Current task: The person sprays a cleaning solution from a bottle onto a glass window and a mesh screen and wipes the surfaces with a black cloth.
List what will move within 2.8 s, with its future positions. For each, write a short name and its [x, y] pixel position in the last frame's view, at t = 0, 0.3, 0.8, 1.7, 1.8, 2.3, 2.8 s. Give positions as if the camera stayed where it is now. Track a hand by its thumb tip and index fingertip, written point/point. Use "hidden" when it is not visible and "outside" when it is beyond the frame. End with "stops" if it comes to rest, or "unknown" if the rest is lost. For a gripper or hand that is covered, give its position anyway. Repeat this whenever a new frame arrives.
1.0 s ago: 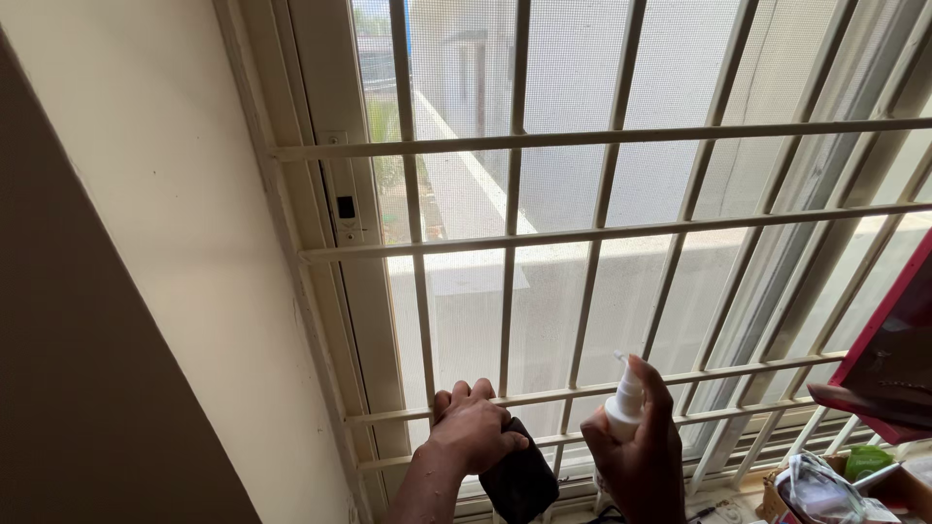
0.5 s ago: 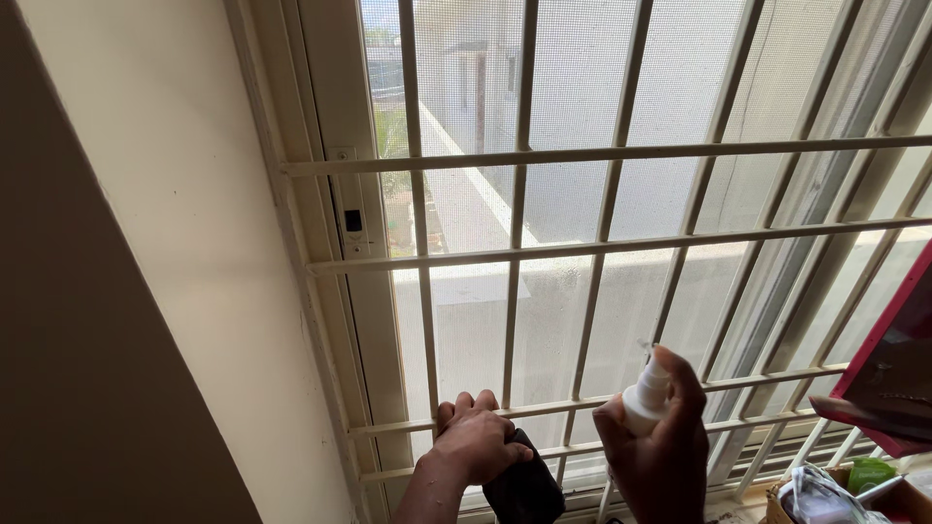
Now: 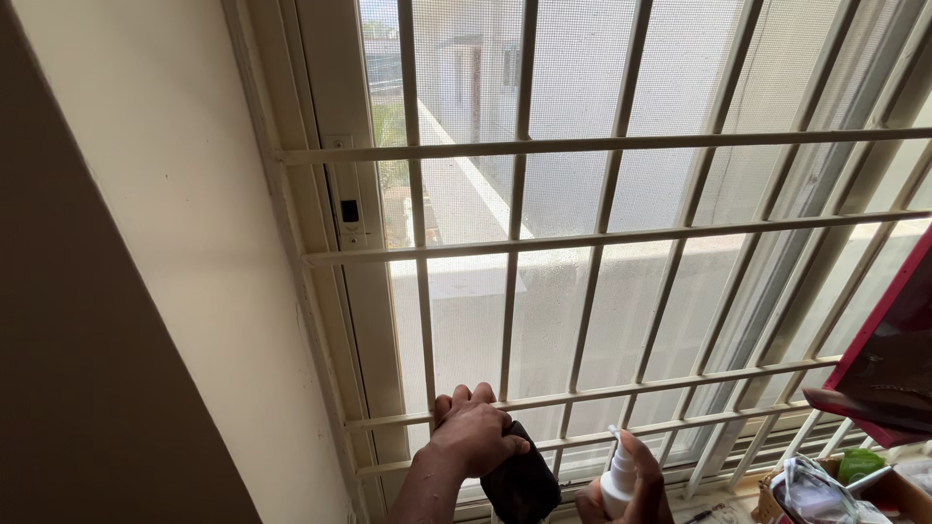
white spray bottle: [619, 489] [572, 462] [575, 420] outside outside outside outside
black cloth: [521, 480] [512, 476] [514, 477] [499, 491] [508, 491] [532, 468] [544, 462]
left hand: [530, 450]/[505, 438] [528, 449]/[506, 429] [523, 451]/[503, 438] [520, 466]/[507, 439] [527, 463]/[509, 438] [536, 438]/[518, 421] [541, 419]/[526, 411]
right hand: [588, 485]/[624, 437] [545, 463]/[578, 408] [555, 421]/[590, 377] [531, 515]/[537, 487] [521, 516]/[526, 490] [507, 521]/[512, 502] [587, 484]/[572, 475]

